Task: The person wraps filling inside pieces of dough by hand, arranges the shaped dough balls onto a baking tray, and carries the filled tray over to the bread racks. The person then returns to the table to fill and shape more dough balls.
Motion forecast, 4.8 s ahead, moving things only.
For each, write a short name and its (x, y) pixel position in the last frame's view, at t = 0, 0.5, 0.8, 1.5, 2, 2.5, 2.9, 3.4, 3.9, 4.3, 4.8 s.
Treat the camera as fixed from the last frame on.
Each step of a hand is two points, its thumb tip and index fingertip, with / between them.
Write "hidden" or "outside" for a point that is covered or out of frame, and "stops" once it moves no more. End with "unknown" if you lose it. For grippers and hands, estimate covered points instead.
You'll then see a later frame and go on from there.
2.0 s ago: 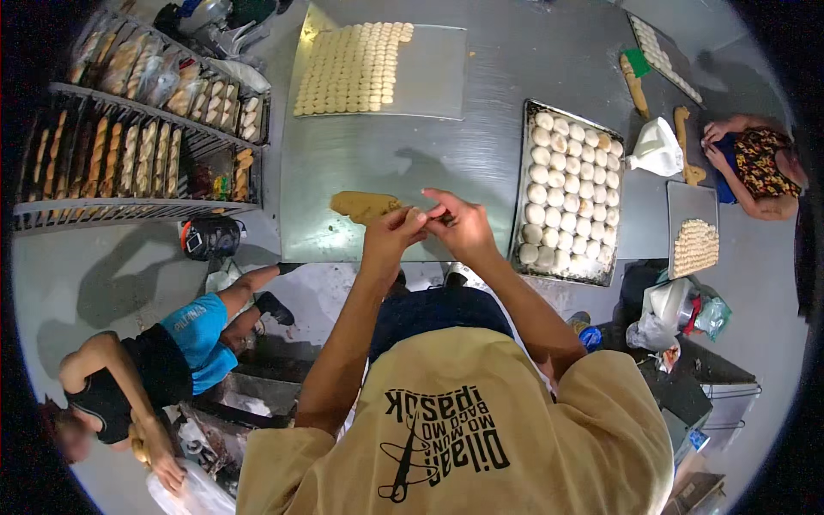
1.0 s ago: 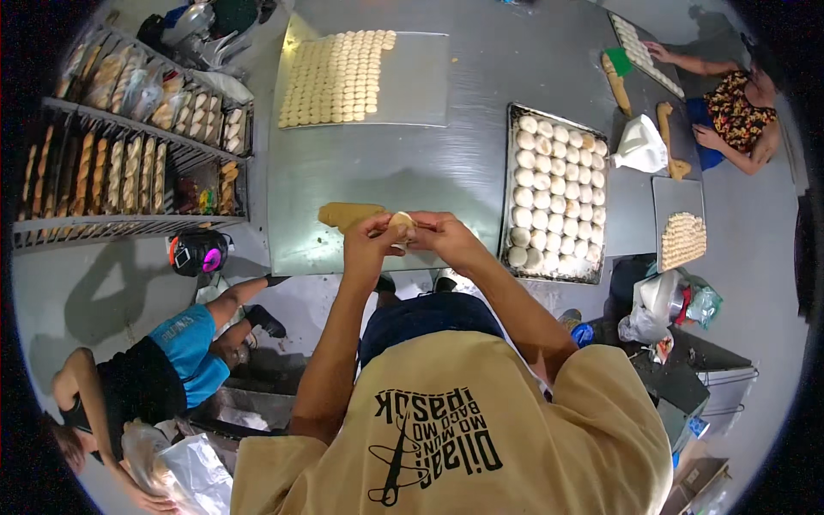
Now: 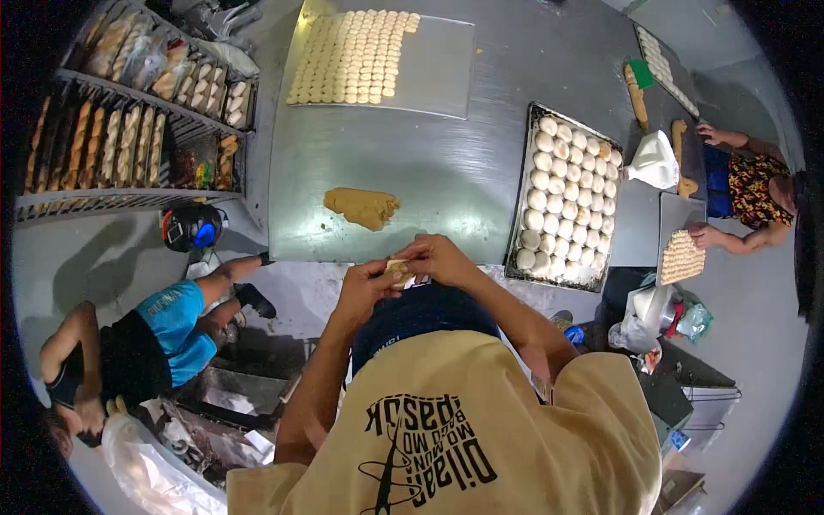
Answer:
small white dough piece: (399, 272) (378, 247) (392, 230) (443, 222) (456, 226) (458, 220) (456, 221) (449, 216) (459, 214) stops
left hand: (398, 273)/(401, 265) (377, 250)/(379, 235) (379, 234)/(388, 222) (443, 216)/(446, 210) (456, 215)/(452, 220) (461, 219)/(465, 206) (463, 212)/(468, 212) (448, 218)/(447, 213) (456, 224)/(454, 207) (452, 215)/(455, 203) (436, 236)/(451, 219)
right hand: (404, 268)/(398, 255) (400, 209)/(398, 203) (416, 213)/(415, 211) (455, 225)/(454, 200) (465, 224)/(459, 204) (471, 228)/(464, 202) (464, 216)/(464, 211) (454, 217)/(457, 209) (460, 218)/(457, 206) (464, 226)/(462, 190) (464, 197)/(467, 180)

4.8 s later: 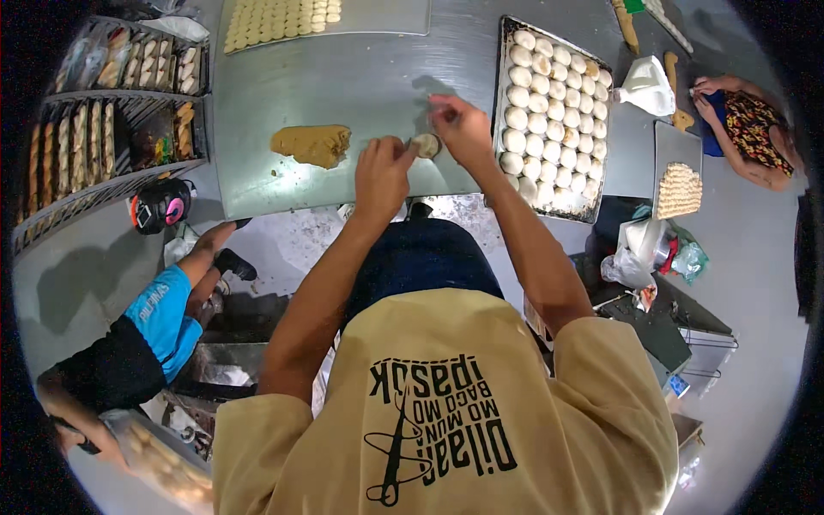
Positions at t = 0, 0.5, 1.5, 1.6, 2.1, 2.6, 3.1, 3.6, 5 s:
small white dough piece: (425, 145) (431, 145) (574, 199) (574, 199) (570, 197) hidden hidden hidden hidden
small white dough piece: hidden hidden hidden hidden hidden hidden outside outside (321, 146)
left hand: (401, 165)/(417, 145) (349, 195)/(351, 188) (561, 218)/(568, 201) (560, 214)/(567, 197) (555, 215)/(559, 197) (390, 183)/(384, 168) (359, 195)/(349, 188) (340, 28)/(352, 37) (317, 134)/(323, 137)
right hand: (430, 119)/(433, 101) (442, 106)/(459, 81) (574, 213)/(589, 201) (573, 213)/(588, 199) (572, 214)/(581, 198) (441, 79)/(444, 68) outside (377, 8)/outside (374, 136)/(377, 124)

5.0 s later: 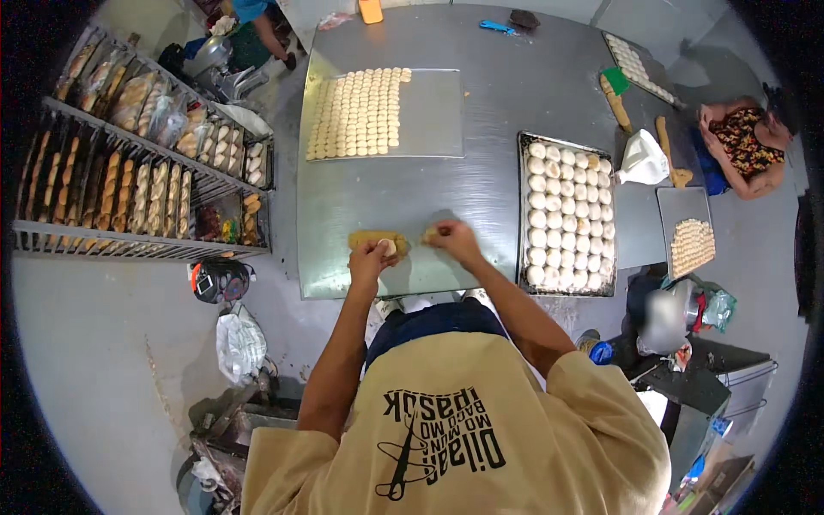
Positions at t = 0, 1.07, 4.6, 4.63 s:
small white dough piece: (386, 247) (384, 257) (357, 264) (358, 263)
pinch of brown filling: (430, 236) (444, 243) (359, 263) (359, 263)
left hand: (384, 238)/(387, 240) (382, 252)/(386, 252) (353, 262)/(357, 253) (354, 262)/(358, 252)
right hand: (427, 241)/(429, 231) (436, 220)/(435, 222) (394, 237)/(404, 228) (391, 237)/(401, 228)

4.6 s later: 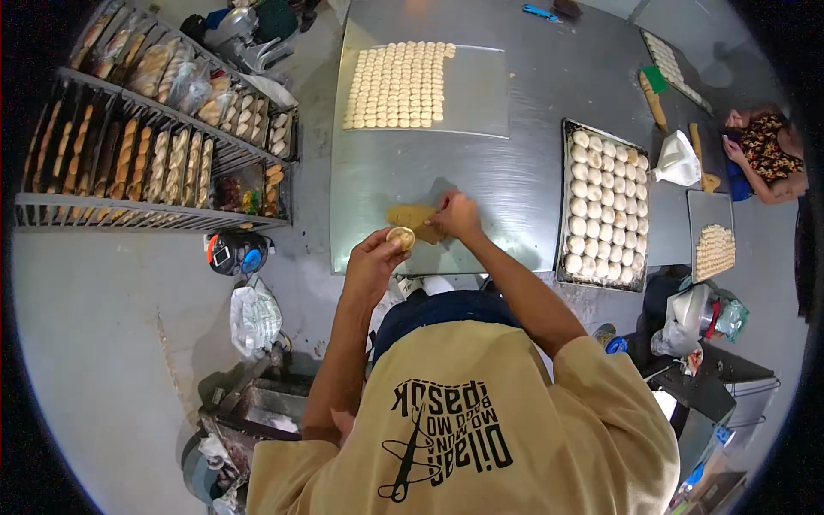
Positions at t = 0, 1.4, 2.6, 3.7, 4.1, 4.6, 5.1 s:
small white dough piece: (400, 239) (503, 221) (497, 223) (499, 218) (499, 221) (505, 221) (525, 266)
pinch of brown filling: (402, 239) (506, 219) hidden hidden hidden hidden hidden
left hand: (397, 238)/(400, 227) (505, 220)/(506, 211) (496, 222)/(497, 220) (498, 222)/(502, 213) (482, 238)/(500, 220) (437, 243)/(440, 234) (487, 242)/(490, 238)
right hand: (432, 214)/(441, 206) (508, 219)/(506, 208) (501, 222)/(501, 218) (504, 227)/(508, 194) (509, 229)/(514, 201) (520, 181)/(535, 164) (522, 273)/(526, 261)

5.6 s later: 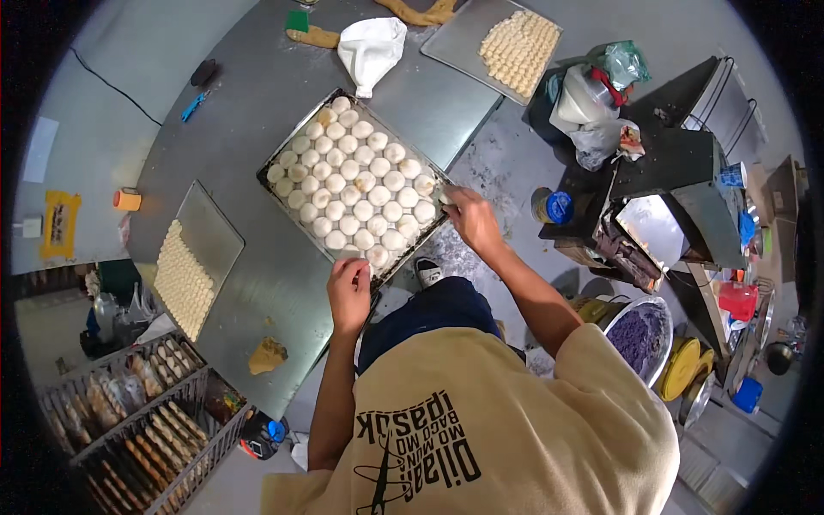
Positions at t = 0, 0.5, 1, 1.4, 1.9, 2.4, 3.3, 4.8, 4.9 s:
dark baking tray of white dough balls: (355, 185) (355, 185) (355, 185) (355, 185) (361, 189) (359, 255) (217, 390) (111, 299) (110, 296)
small white dough piece: (443, 196) (439, 199) (439, 200) (439, 200) (451, 184) (461, 241) (223, 363) (99, 267) (98, 265)
left hand: (365, 268)/(366, 262) (371, 258)/(368, 254) (346, 280)/(343, 277) (356, 292)/(354, 286) (372, 297)/(366, 298) (381, 373)/(379, 359) (229, 446)/(216, 428) (116, 332)/(115, 321) (115, 330)/(114, 319)
right hand: (448, 212)/(447, 197) (445, 200)/(443, 186) (446, 198)/(443, 187) (435, 238)/(432, 235) (427, 244)/(409, 225) (440, 314)/(441, 314) (259, 415)/(239, 390) (103, 299)/(103, 292) (100, 298)/(99, 290)

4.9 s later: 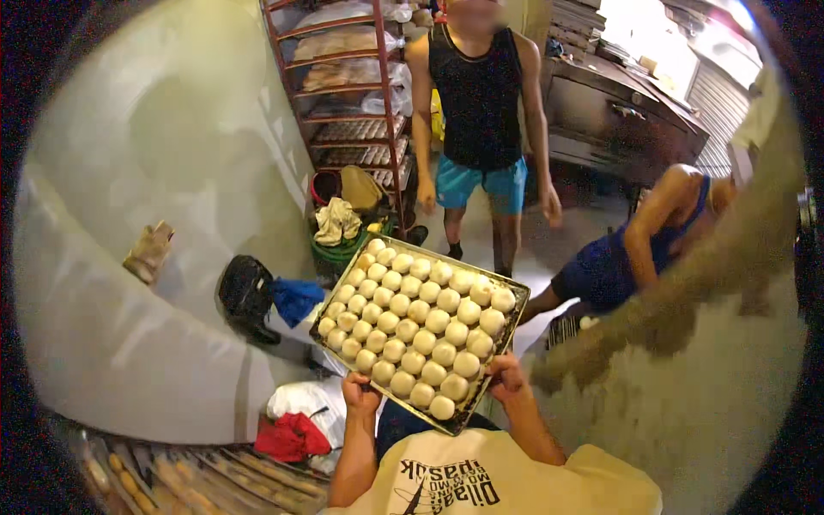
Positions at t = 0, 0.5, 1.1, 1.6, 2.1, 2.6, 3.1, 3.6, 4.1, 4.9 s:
dark baking tray of white dough balls: (417, 327) (431, 308) (437, 290) (444, 278) (441, 282) (433, 291) (433, 288) (439, 224) (401, 197) (390, 193)
small white dough piece: (503, 299) (517, 294) (512, 302) (517, 278) (527, 283) (528, 289) (537, 296) (513, 213) (448, 170) (424, 176)
left hand: (360, 374)/(365, 348) (385, 354)/(386, 329) (397, 307)/(404, 293) (403, 308)/(409, 296) (401, 309)/(404, 298) (402, 311)/(404, 300) (402, 307)/(403, 292) (395, 240)/(397, 230) (382, 231)/(380, 226) (399, 229)/(403, 229)
right hand: (486, 364)/(475, 335) (504, 349)/(488, 321) (490, 348)/(486, 340) (498, 310)/(493, 302) (512, 321)/(509, 330) (511, 345)/(510, 347) (506, 339)/(503, 340) (495, 252)/(491, 250) (452, 199)/(448, 193) (421, 209)/(425, 205)

